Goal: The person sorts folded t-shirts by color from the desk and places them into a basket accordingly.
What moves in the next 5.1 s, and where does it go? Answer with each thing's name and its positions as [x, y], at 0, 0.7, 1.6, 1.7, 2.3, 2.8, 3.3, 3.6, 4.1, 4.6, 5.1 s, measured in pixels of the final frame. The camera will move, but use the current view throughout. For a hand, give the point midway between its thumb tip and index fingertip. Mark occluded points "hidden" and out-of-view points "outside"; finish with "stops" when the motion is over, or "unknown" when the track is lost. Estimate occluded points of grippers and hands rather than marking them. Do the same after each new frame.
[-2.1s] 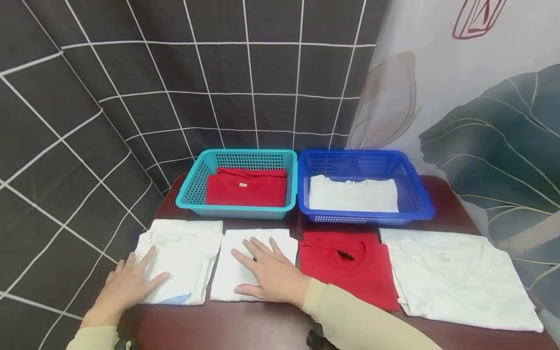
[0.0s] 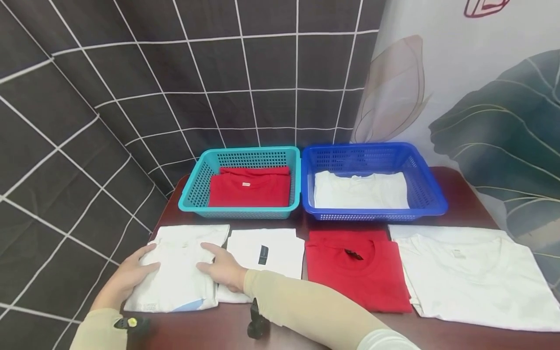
folded white t-shirt with blue print: [178, 268] [173, 265] [255, 230] [275, 223] [349, 186] [373, 170] [374, 175] [370, 178] [369, 186] stops
left hand: [157, 255] [149, 246] [217, 213] [233, 207] [310, 168] [338, 153] [346, 161] [345, 167] [345, 169] [333, 166] [285, 200]
right hand: [200, 256] [206, 248] [296, 208] [313, 204] [389, 167] [409, 153] [404, 161] [399, 166] [398, 168] [401, 164] [399, 194]

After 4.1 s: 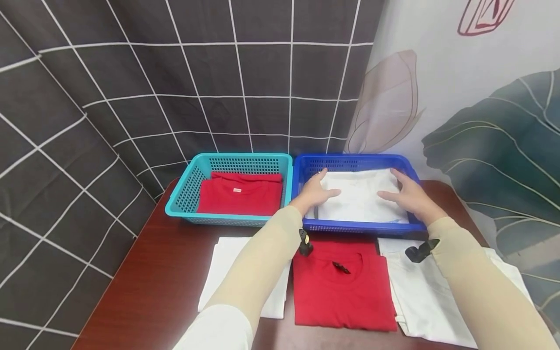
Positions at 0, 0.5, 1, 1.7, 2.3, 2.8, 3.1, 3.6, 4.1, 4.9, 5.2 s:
left hand: [337, 178] [324, 175] [274, 209] [278, 270] [306, 295] [315, 299] [318, 288] [311, 270] [313, 271] [314, 268] [308, 264]
right hand: [390, 179] [393, 176] [389, 207] [386, 261] [371, 282] [366, 291] [364, 288] [363, 274] [365, 269] stops

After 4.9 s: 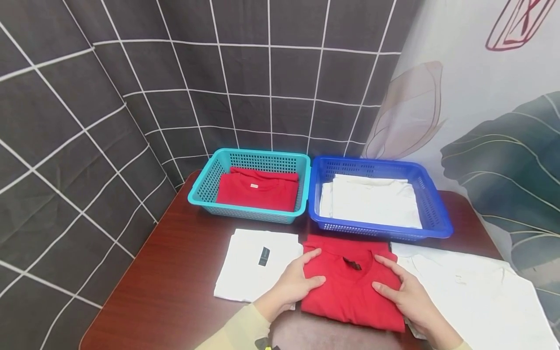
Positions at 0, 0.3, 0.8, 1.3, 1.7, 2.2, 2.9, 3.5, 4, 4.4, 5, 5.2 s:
folded red t-shirt with black label: [352, 282] [349, 280] [339, 264] [309, 227] [284, 196] [261, 176] [248, 181] [249, 184] [251, 190] stops
left hand: [328, 265] [323, 260] [311, 247] [284, 211] [262, 181] [241, 161] [230, 169] [231, 173] [221, 171] [229, 199] [263, 268] [264, 271]
right hand: [377, 271] [377, 269] [370, 253] [340, 218] [314, 189] [288, 168] [271, 173] [269, 177] [278, 171] [296, 181] [279, 263] [267, 269]

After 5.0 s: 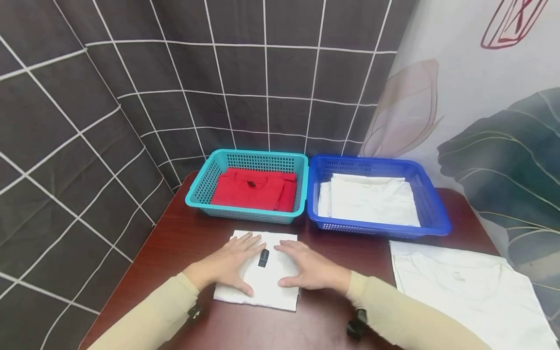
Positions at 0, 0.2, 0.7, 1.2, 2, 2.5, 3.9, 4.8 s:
folded white t-shirt with black label: [261, 270] [260, 271] [261, 272] [298, 281] [321, 288] [320, 286] [321, 290] [324, 285]
right hand: [280, 264] [267, 270] unknown

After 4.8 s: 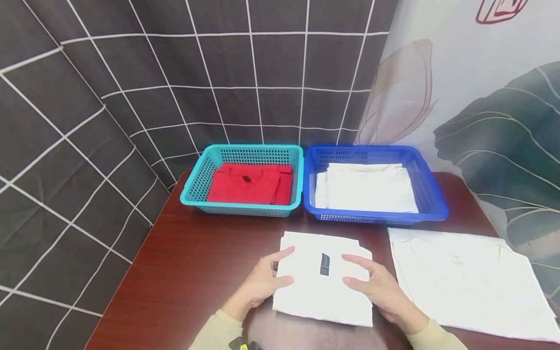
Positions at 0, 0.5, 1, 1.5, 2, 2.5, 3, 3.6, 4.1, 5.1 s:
folded white t-shirt with black label: [323, 277] [338, 258] [355, 201] [367, 174] [364, 179] [359, 186] stops
large plain white folded t-shirt: [470, 280] [470, 280] [470, 280] [470, 280] [470, 280] [470, 280] [470, 280] [470, 280] [462, 282] [442, 283]
left hand: [299, 266] [309, 244] [327, 188] [344, 162] [346, 167] [342, 174] [339, 203] [357, 275] [420, 299] [392, 311]
right hand: [347, 269] [365, 250] [384, 193] [392, 167] [387, 170] [383, 175] [414, 176] [463, 225] [451, 258] [412, 266]

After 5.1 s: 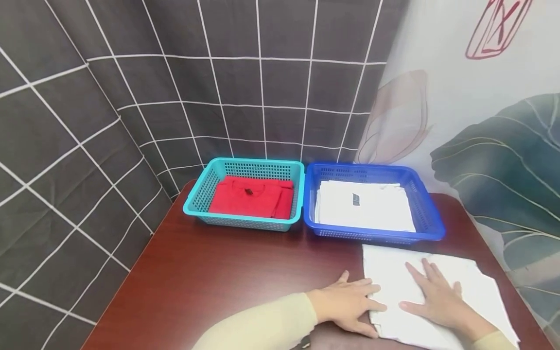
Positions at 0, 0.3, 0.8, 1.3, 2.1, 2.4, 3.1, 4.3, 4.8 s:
large plain white folded t-shirt: [434, 297] [393, 294] [334, 282] [305, 276] [297, 275] [296, 274] [295, 275] [296, 275] [300, 277]
left hand: [388, 327] [348, 320] [291, 301] [261, 296] [265, 270] [257, 257] [261, 254] [268, 260] [268, 259]
right hand: [408, 283] [369, 280] [313, 269] [285, 265] [293, 259] [339, 256] [339, 256] [329, 261] [335, 263]

